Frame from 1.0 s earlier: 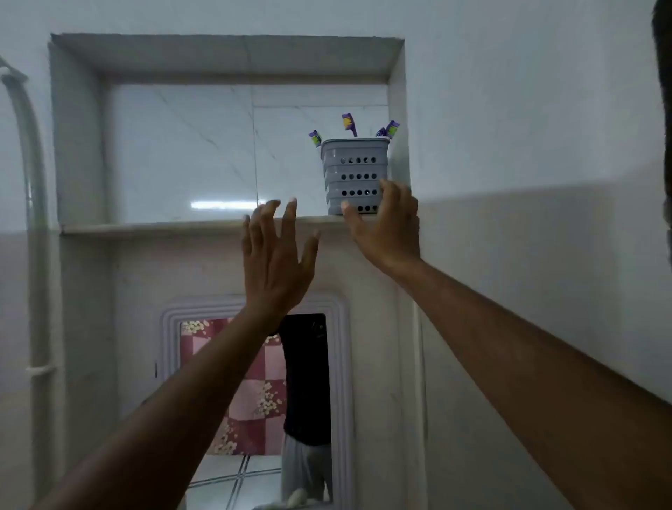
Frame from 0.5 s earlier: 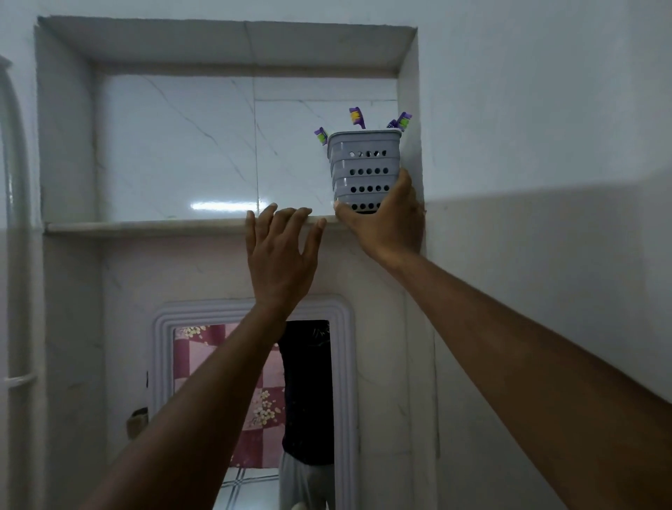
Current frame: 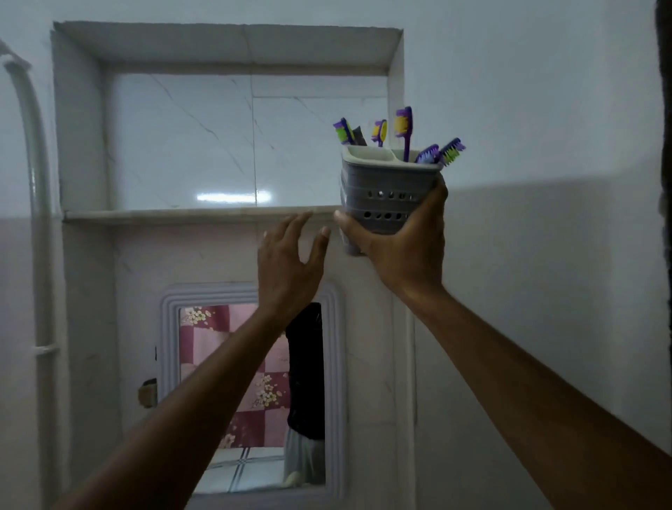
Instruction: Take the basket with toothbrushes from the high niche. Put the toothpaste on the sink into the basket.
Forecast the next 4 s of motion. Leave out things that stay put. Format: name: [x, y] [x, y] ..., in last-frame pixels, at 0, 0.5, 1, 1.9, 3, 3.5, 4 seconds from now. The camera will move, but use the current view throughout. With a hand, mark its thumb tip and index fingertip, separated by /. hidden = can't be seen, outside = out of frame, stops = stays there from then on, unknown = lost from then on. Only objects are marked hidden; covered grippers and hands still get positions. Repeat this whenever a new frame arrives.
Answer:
gray perforated toothbrush basket: [386, 198] [410, 432] outside outside outside outside outside
left hand: [324, 231]/[308, 211] [346, 421]/[332, 398] outside outside outside outside outside
right hand: [339, 212]/[429, 169] [370, 460]/[433, 389] outside outside outside outside outside

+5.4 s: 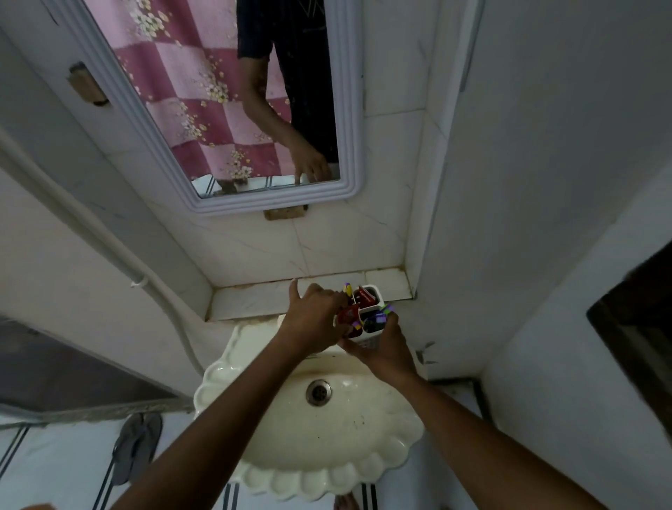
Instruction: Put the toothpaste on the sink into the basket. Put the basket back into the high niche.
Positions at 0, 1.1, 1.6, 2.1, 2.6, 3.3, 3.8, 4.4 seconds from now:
gray perforated toothbrush basket: [364, 315] [365, 320] [384, 248] outside hidden hidden hidden hidden
red and blue toothpaste tube with white cap: [365, 295] [372, 291] [395, 191] outside hidden hidden hidden hidden
orange-red toothpaste tube with red cap: [349, 312] [348, 301] [359, 203] hidden hidden hidden hidden hidden
left hand: [350, 324]/[344, 308] [320, 298]/[320, 287] [321, 239]/[312, 221] outside unknown
right hand: [337, 340]/[374, 313] [336, 335]/[385, 300] [351, 247]/[411, 200] outside unknown

